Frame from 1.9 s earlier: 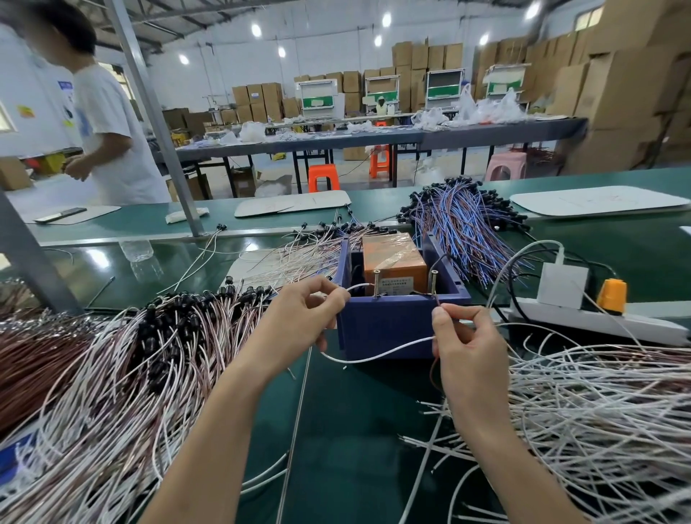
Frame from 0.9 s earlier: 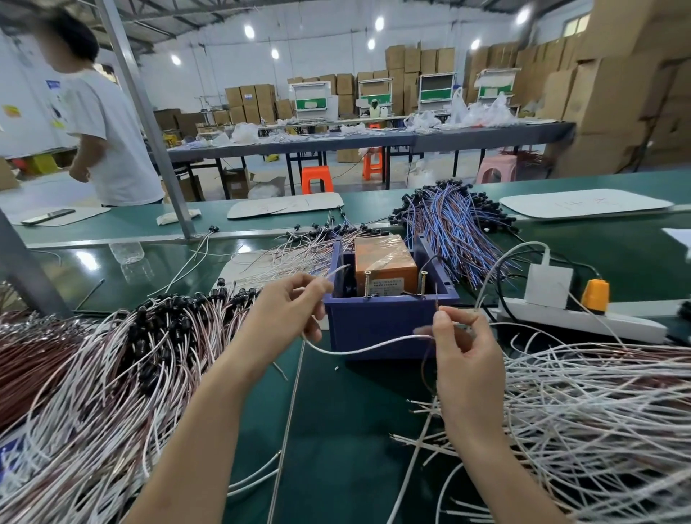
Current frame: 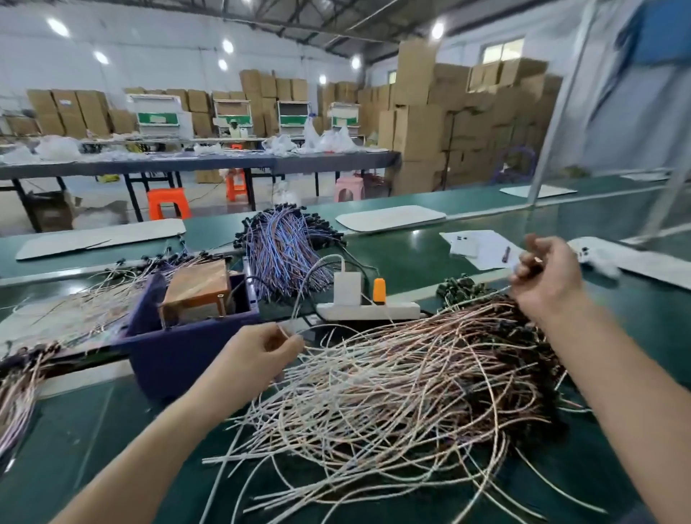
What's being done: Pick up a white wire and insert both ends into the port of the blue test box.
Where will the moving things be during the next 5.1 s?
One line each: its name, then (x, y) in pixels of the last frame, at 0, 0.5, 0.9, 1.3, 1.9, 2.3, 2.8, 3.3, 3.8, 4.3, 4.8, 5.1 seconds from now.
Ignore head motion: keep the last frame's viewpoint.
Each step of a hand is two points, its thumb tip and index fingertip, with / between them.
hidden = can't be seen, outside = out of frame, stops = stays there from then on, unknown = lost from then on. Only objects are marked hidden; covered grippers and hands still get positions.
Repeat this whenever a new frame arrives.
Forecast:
brown and white wire with black lamp: hidden hidden hidden hidden outside (202, 356) (195, 398) (199, 351) (153, 365) (169, 369) (194, 362) (202, 370)
left hand: (302, 336)/(297, 357) (254, 345)/(255, 342) outside (21, 393)/(5, 407) outside (167, 395)/(165, 397) (149, 349)/(164, 329) (133, 339)/(148, 316) (121, 285)/(118, 277) (159, 315)/(161, 309) (165, 315)/(166, 318) (174, 318)/(179, 318)
right hand: (530, 246)/(528, 239) (455, 217)/(443, 207) (181, 326)/(167, 307) (162, 359)/(137, 346) (200, 317)/(178, 306) (251, 259)/(223, 263) (180, 341)/(152, 347) (192, 320)/(161, 346) (132, 312)/(119, 324) (175, 263)/(159, 264) (225, 265)/(209, 259) (232, 261)/(216, 254)

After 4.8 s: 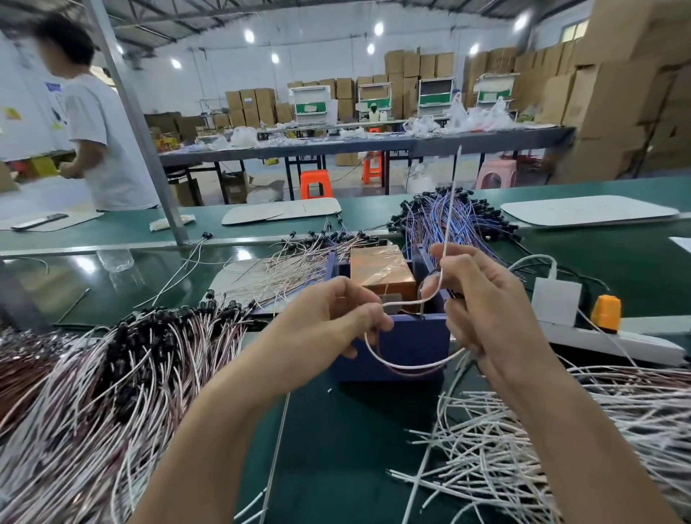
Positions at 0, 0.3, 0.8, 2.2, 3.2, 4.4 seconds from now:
brown and white wire with black lamp: (405, 368) (412, 379) (450, 343) (460, 360) (459, 357) outside
left hand: (379, 308)/(379, 311) (388, 313)/(391, 314) (341, 284)/(353, 283) (362, 321)/(372, 336) (364, 320)/(374, 335) (405, 330)/(406, 340)
right hand: (444, 259)/(427, 250) (449, 255)/(431, 244) (458, 260)/(439, 255) (486, 278)/(490, 285) (488, 279)/(490, 287) outside

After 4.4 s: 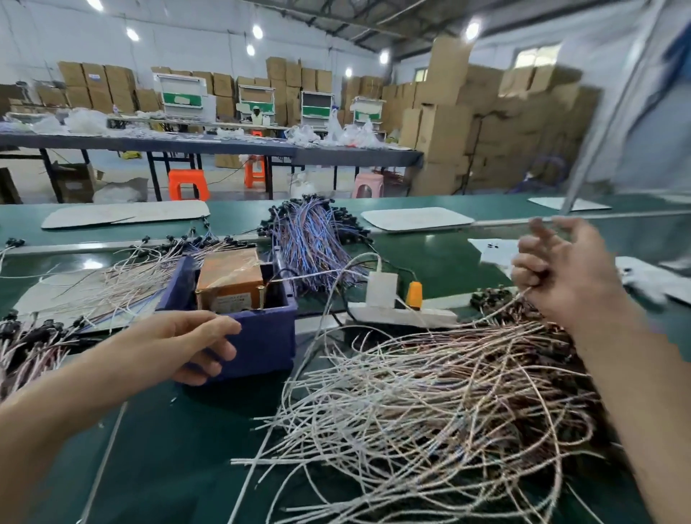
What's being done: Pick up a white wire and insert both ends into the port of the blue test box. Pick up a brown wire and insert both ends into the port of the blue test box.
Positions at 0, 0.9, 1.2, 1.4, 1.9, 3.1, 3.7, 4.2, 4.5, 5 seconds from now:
brown and white wire with black lamp: hidden hidden hidden hidden (13, 367) outside (228, 305) (192, 313) (148, 268) (212, 236)
left hand: (231, 322)/(242, 333) (132, 311)/(137, 338) (14, 346)/(3, 372) (55, 368)/(46, 376) (13, 379)/(10, 383) outside (198, 307)/(204, 315) (163, 273)/(169, 274) (123, 270)/(123, 269) (57, 261)/(96, 218)
right hand: (539, 222)/(532, 225) (411, 218)/(399, 213) (200, 273)/(185, 271) (174, 275)/(158, 273) (209, 262)/(192, 265) (281, 251)/(261, 248) (305, 219)/(290, 210) (168, 274)/(153, 272) (162, 261)/(154, 275) (245, 234)/(232, 252)

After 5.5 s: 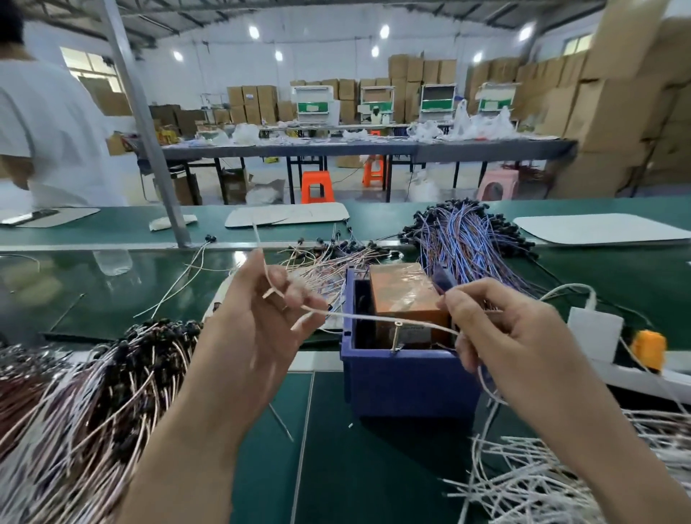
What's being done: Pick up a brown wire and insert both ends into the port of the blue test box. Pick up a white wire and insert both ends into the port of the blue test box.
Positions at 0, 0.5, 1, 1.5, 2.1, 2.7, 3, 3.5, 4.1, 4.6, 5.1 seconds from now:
brown and white wire with black lamp: (432, 325) (483, 428) (492, 451) (496, 456) (498, 459) (498, 457) (501, 441) (579, 365) outside hidden hidden
left hand: (264, 247)/(280, 289) (320, 321)/(321, 363) (352, 344)/(374, 344) (357, 347)/(382, 344) (355, 348)/(382, 346) (352, 342)/(377, 342) (327, 325)/(344, 334) (347, 328)/(353, 338) (403, 349)/(392, 347) (327, 318)/(331, 332) (247, 365)/(232, 366)
right hand: (452, 290)/(437, 305) (492, 332)/(486, 350) (490, 338)/(488, 359) (486, 344)/(480, 356) (487, 342)/(482, 363) (486, 350)/(486, 364) (510, 336)/(508, 361) outside outside outside (532, 273)/(515, 257)

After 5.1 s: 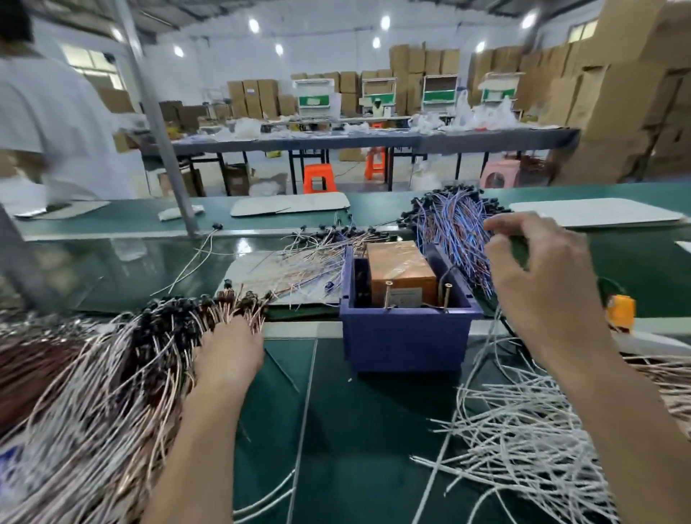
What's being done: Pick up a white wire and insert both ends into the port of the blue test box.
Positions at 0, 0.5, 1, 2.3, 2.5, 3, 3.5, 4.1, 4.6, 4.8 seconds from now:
brown and white wire with black lamp: hidden hidden (233, 304) (356, 402) (355, 394) (401, 307) (455, 306) (467, 329) (490, 305) (490, 305)
brown and white wire with black lamp: hidden hidden (236, 289) (310, 342) (286, 337) hidden hidden hidden hidden hidden
left hand: (255, 330)/(241, 332) (239, 327)/(233, 334) (226, 279)/(240, 282) (340, 305)/(337, 338) (320, 292)/(322, 314) (394, 275)/(407, 290) (338, 291)/(338, 309) (363, 314)/(371, 330) (348, 270)/(359, 283) (342, 267)/(353, 280)
right hand: (499, 231)/(486, 220) (443, 243)/(428, 233) (442, 242)/(426, 233) (321, 338)/(302, 343) (321, 339)/(305, 342) (456, 229)/(451, 216) (555, 214)/(554, 213) (606, 210)/(612, 206) (593, 231)/(608, 226) (588, 240)/(600, 232)

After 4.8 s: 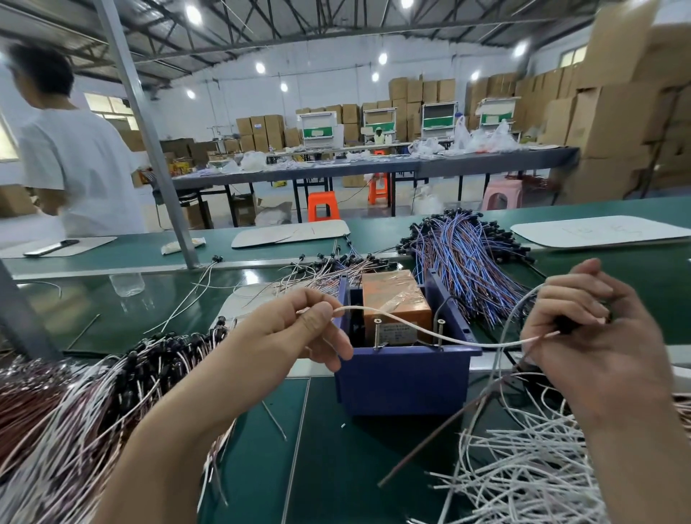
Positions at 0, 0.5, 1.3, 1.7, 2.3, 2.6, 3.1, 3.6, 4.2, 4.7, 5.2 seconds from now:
brown and white wire with black lamp: (486, 346) (459, 337) (357, 326) (374, 335) (428, 339) (440, 331) (428, 323) (492, 408) (473, 389) (476, 407) (473, 421)
left hand: (326, 307)/(338, 320) (390, 354)/(395, 358) (362, 325)/(366, 343) (348, 312)/(355, 324) (382, 324)/(397, 336) (429, 357)/(453, 377) (410, 296)/(430, 326) (414, 339)/(424, 381) (286, 294)/(307, 284) (299, 308)/(311, 313) (333, 334)/(339, 347)
right hand: (587, 271)/(600, 262) (597, 260)/(614, 288) (367, 329)/(352, 321) (364, 337)/(358, 349) (452, 262)/(418, 266) (476, 244)/(446, 258) (446, 282)/(429, 262) (398, 306)/(375, 322) (487, 288)/(483, 298) (473, 316)/(471, 326) (461, 329)/(461, 341)

